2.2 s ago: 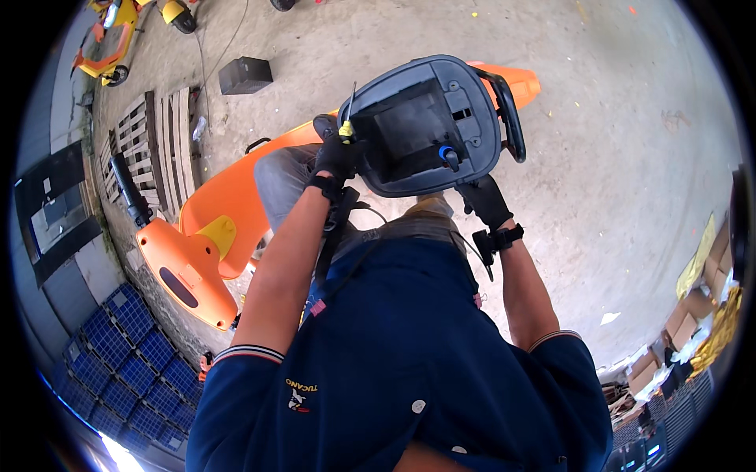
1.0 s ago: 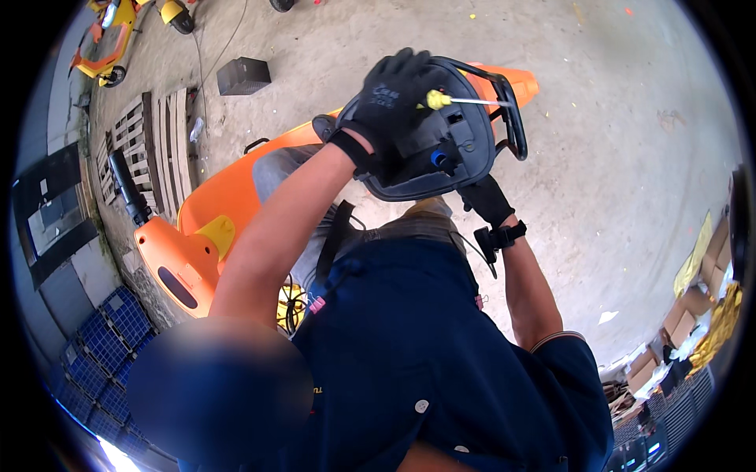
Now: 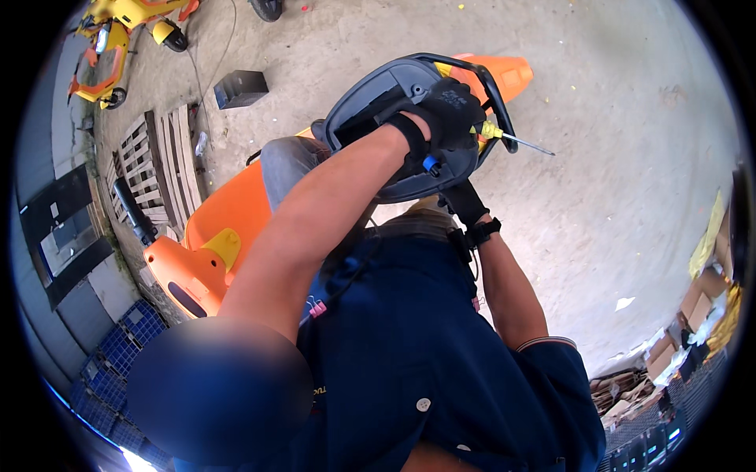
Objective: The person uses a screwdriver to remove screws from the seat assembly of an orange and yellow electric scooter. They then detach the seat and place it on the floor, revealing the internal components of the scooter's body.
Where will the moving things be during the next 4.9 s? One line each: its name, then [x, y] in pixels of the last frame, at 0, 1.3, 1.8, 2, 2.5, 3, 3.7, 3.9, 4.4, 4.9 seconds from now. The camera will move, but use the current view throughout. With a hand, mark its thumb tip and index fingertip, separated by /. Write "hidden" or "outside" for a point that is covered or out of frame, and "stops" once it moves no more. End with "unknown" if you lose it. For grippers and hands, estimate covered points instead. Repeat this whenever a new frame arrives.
yellow-handled screwdriver: [496, 132] [492, 138] [471, 75] [333, 71] [337, 160] [345, 158] [352, 159] [353, 160] [370, 190] [378, 183]
left hand: [467, 133]/[470, 123] [468, 134]/[472, 124] [464, 99]/[465, 81] [354, 85]/[342, 78] [353, 162]/[356, 167] [362, 161]/[363, 164] [368, 164]/[366, 164] [370, 165]/[367, 161] [387, 192]/[390, 194] [396, 176]/[403, 175]
right hand: [435, 178]/[433, 175] [459, 180]/[461, 161] [457, 165]/[458, 169] [458, 166]/[457, 166] [458, 165]/[458, 168] [467, 163]/[473, 153] [470, 144]/[478, 149] [475, 140]/[482, 144] stops

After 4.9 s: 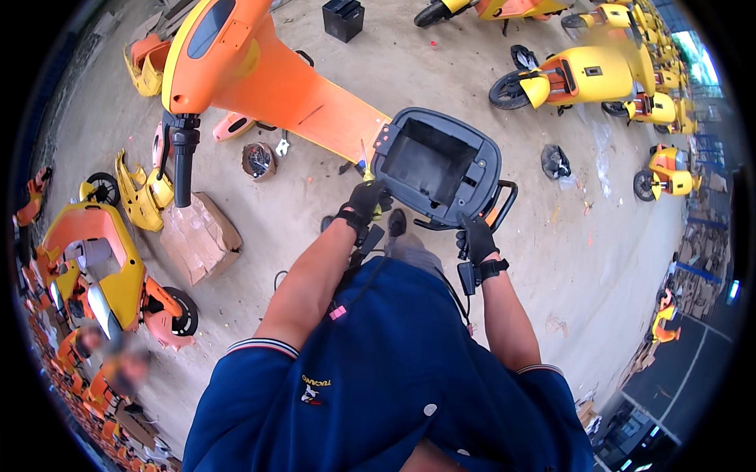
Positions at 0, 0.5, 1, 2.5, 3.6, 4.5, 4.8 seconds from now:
yellow-handled screwdriver: [367, 172] [369, 182] [318, 189] [275, 257] [300, 233] [323, 215] [327, 232]
dark gray plastic seat bucket: [435, 166] [436, 165] [418, 167] [310, 235] [317, 203] [307, 186] [320, 221]
left hand: [385, 182]/[386, 187] [391, 192]/[393, 192] [356, 225]/[351, 196] [295, 259]/[295, 261] [315, 236]/[315, 238] [317, 223]/[318, 214] [329, 239]/[324, 235]
right hand: [461, 214]/[461, 218] [474, 200]/[474, 197] [512, 195]/[519, 192] [506, 208]/[508, 215] [518, 216]/[520, 224] stops

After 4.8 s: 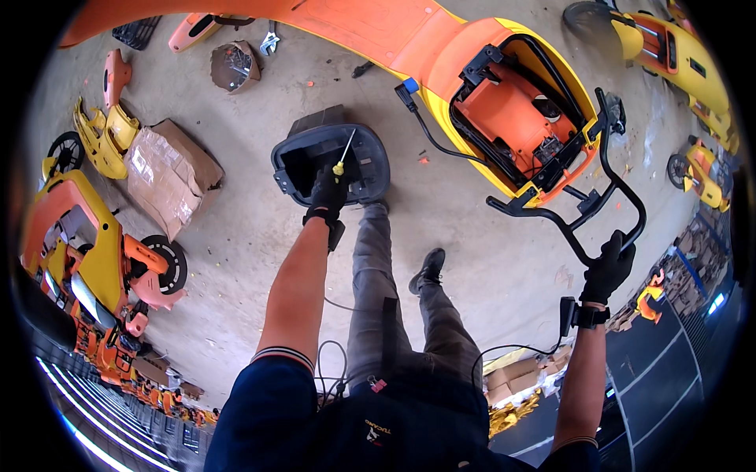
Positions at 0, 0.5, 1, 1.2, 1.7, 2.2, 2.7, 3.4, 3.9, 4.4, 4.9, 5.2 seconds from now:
yellow-handled screwdriver: [339, 166] [334, 163] [330, 163] [323, 164] [344, 192] [334, 190] [350, 161] [382, 102] [416, 68] [421, 72] [423, 76] [425, 61]
dark gray plastic seat bucket: [331, 162] [328, 145] stops
left hand: [342, 177]/[334, 169] [341, 176]/[336, 167] [338, 178]/[331, 165] [332, 182]/[325, 170] [344, 211]/[336, 196] [331, 210]/[326, 195] [356, 179]/[350, 161] [401, 115]/[386, 111] [436, 82]/[416, 78] [435, 89]/[419, 83] [436, 88]/[418, 82] [444, 73]/[418, 66]
right hand: [617, 233]/[613, 238] [616, 234]/[611, 237] [613, 233]/[608, 235] [609, 231]/[606, 234] [605, 224]/[600, 227] [577, 210]/[586, 212] [589, 208]/[585, 209] [589, 210]/[584, 214] [603, 238]/[606, 235] [573, 222]/[561, 225] [536, 214]/[525, 224] [526, 203]/[513, 218]

